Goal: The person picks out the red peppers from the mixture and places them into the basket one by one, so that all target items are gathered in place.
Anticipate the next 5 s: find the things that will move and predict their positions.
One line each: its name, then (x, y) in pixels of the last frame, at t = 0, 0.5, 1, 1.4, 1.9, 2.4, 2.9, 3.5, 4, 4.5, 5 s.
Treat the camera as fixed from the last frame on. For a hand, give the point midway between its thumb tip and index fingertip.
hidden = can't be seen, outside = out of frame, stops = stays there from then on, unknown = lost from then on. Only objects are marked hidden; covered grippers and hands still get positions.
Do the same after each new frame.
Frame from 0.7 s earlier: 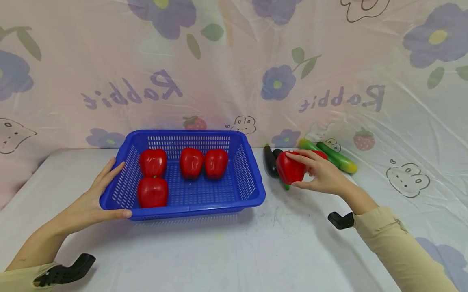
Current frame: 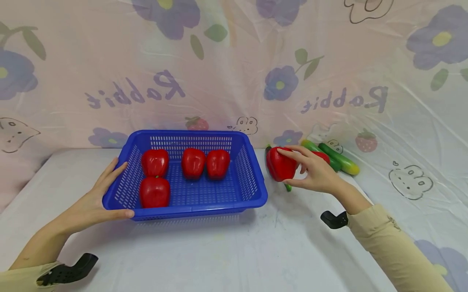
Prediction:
red bell pepper: (281, 164) (274, 159) (263, 154) (251, 153) (236, 154) (218, 158) (207, 162) (201, 172) (196, 178) (191, 188) (193, 191)
right hand: (285, 168) (277, 163) (267, 159) (255, 157) (238, 156) (219, 159) (207, 163) (202, 173) (195, 178) (192, 180) (196, 177)

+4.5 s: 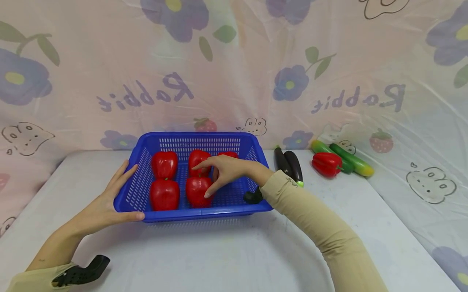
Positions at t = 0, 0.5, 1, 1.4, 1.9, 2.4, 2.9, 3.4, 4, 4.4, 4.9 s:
right hand: (201, 183) (204, 180) (218, 165) (229, 156) (249, 153) (261, 155) (274, 151) (286, 152) (300, 154) (308, 156) (316, 157)

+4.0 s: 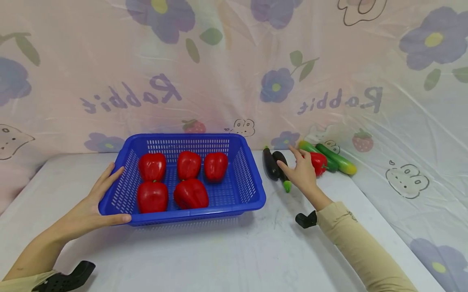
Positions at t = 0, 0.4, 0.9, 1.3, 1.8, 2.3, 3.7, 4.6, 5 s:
red bell pepper: (314, 164) (314, 164) (313, 163) (315, 162) (316, 162) (318, 163) (300, 161) (295, 154) (290, 152)
right hand: (288, 154) (295, 156) (302, 157) (309, 159) (313, 159) (320, 159) (301, 162) (296, 157) (292, 156)

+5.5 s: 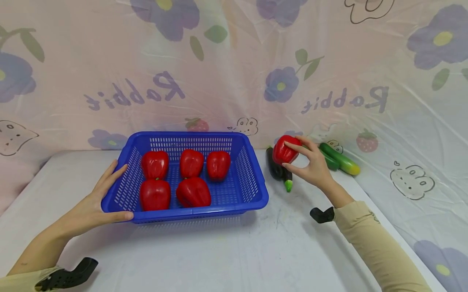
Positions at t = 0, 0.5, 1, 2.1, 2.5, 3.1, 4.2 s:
red bell pepper: (286, 150) (277, 150) (270, 151) (252, 158) (245, 163) (238, 175) (230, 190)
right hand: (289, 155) (280, 155) (273, 157) (255, 166) (246, 171) (237, 183) (232, 192)

